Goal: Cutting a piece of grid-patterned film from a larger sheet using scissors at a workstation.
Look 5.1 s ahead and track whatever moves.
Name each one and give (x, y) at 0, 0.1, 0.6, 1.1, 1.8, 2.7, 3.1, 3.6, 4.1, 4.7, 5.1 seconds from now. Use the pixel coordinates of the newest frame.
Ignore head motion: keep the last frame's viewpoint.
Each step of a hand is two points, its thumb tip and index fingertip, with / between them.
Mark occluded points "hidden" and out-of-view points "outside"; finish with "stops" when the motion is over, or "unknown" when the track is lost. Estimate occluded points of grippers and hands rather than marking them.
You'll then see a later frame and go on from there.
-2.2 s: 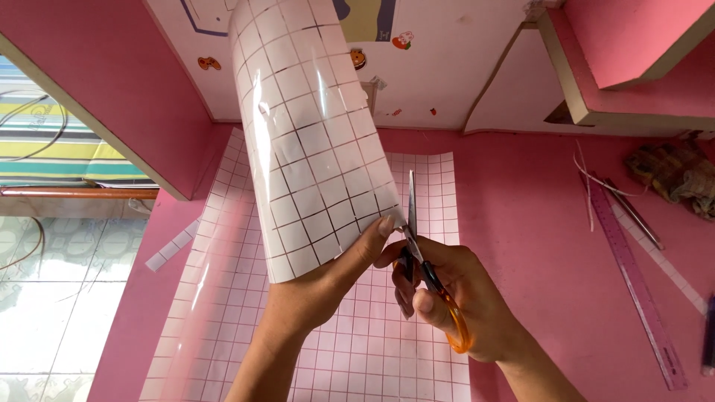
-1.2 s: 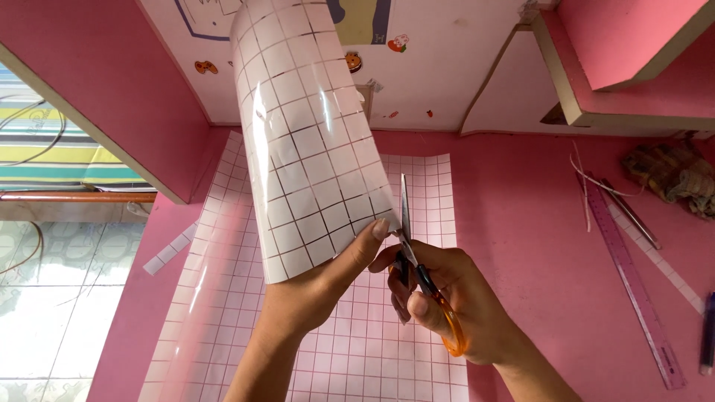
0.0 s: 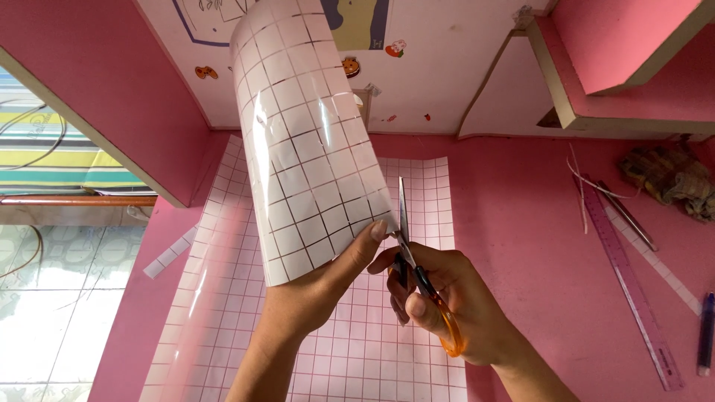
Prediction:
small piece of white grid-patterned film: (308, 143) (308, 143) (309, 142) (311, 141) (309, 139) (304, 138) (301, 138) (300, 138) (299, 137) (292, 136) (293, 135)
left hand: (384, 222)/(377, 246) (383, 222)/(375, 244) (383, 222)/(378, 247) (383, 222)/(375, 248) (381, 221)/(368, 249) (382, 225)/(385, 244) (381, 224)/(377, 248) (380, 223)/(373, 252) (379, 222)/(360, 253) (381, 222)/(350, 262) (380, 224)/(351, 262)
right hand: (410, 301)/(368, 276) (411, 300)/(370, 275) (410, 299)/(372, 278) (412, 299)/(371, 276) (407, 297)/(375, 280) (410, 303)/(378, 286) (407, 303)/(378, 286) (406, 303)/(379, 288) stops

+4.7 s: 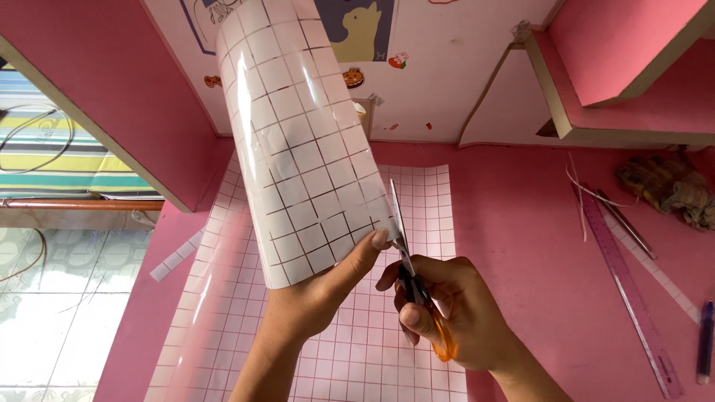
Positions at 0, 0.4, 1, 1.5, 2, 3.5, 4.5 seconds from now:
right hand: (405, 309)/(384, 296) (404, 308)/(385, 297) (403, 309)/(387, 297) (398, 307)/(389, 300) (397, 308)/(389, 301) (393, 308)/(390, 302) (390, 310)/(391, 305)

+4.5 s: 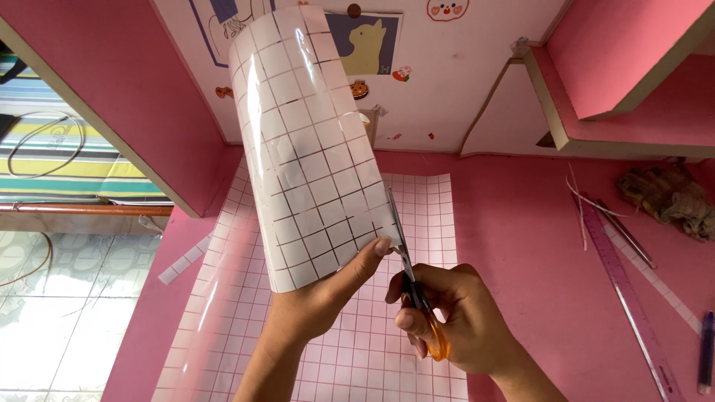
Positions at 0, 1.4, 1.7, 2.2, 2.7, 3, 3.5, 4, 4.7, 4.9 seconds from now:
small piece of white grid-patterned film: (308, 150) (325, 152) (327, 154) (326, 153) (326, 155) (325, 155) (325, 155) (341, 159) (347, 162) (350, 162)
orange and black handled scissors: (411, 278) (417, 276) (418, 276) (418, 276) (419, 277) (418, 277) (419, 277) (426, 275) stops
left hand: (388, 240)/(361, 269) (401, 247)/(383, 284) (405, 247)/(387, 287) (401, 248)/(381, 284) (402, 249)/(375, 284) (400, 250)/(369, 280) (402, 249)/(376, 287) (413, 256)/(400, 291) (419, 259)/(409, 290) (416, 265)/(413, 278)
right hand: (393, 313)/(393, 309) (405, 308)/(396, 301) (404, 308)/(397, 302) (404, 309)/(399, 303) (405, 311)/(399, 303) (403, 310)/(400, 305) (401, 311)/(398, 304) (415, 310)/(416, 311) (418, 309)/(410, 304) (420, 305)/(415, 306)

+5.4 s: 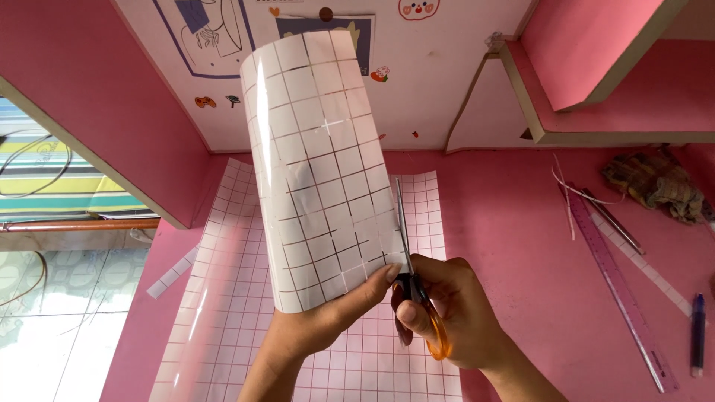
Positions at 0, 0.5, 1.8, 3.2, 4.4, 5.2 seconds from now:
left hand: (393, 269)/(387, 277) (392, 268)/(389, 276) (394, 270)/(394, 279) (398, 268)/(399, 294) (395, 269)/(393, 281) (394, 270)/(394, 284)

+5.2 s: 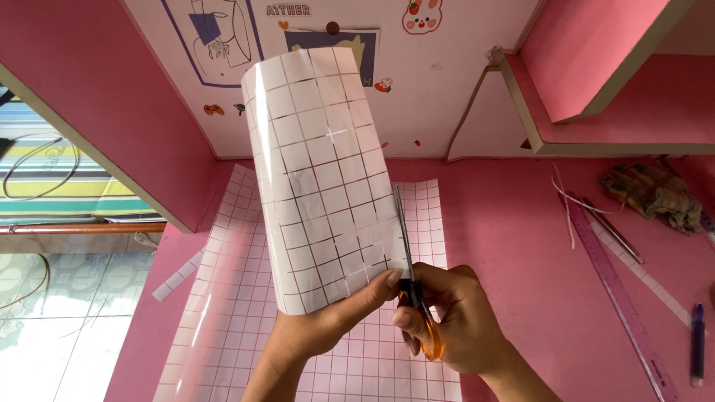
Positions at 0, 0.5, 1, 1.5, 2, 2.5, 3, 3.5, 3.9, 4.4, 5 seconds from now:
small piece of white grid-patterned film: (321, 179) (321, 178) (331, 215) (431, 231) (378, 270) (358, 296) (362, 299) (359, 304) (357, 308) stops
orange and black handled scissors: (411, 280) (411, 279) (411, 292) (533, 298) (506, 313) (475, 300) (478, 301) (472, 307) stops
left hand: (397, 274)/(396, 287) (397, 273)/(395, 287) (399, 333)/(409, 295) unknown
right hand: (393, 314)/(395, 310) (394, 315)/(394, 310) (394, 340)/(398, 315) (501, 340)/(509, 329) (491, 361)/(489, 347) (471, 339)/(470, 329) (472, 338)/(494, 325) (468, 345)/(489, 329) (464, 343)/(485, 334) (463, 343)/(477, 333) (465, 342)/(483, 333)

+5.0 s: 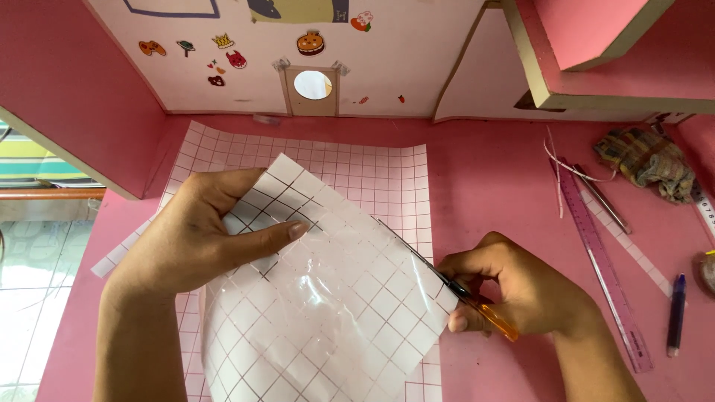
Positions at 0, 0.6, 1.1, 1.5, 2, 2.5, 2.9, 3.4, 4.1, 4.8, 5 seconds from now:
small piece of white grid-patterned film: (324, 293) (315, 292) (313, 293) (312, 292) (311, 294) (309, 295) (307, 295) (305, 297) (303, 297) (309, 301) (311, 301)
right hand: (445, 327)/(466, 313) (445, 329)/(457, 312) (443, 330)/(461, 312) (441, 330)/(461, 313) (441, 332)/(458, 314) (441, 334)/(471, 313) (442, 334)/(462, 316) (440, 336)/(461, 317) (435, 335)/(452, 319) (437, 327)/(462, 319) (437, 327)/(463, 319)

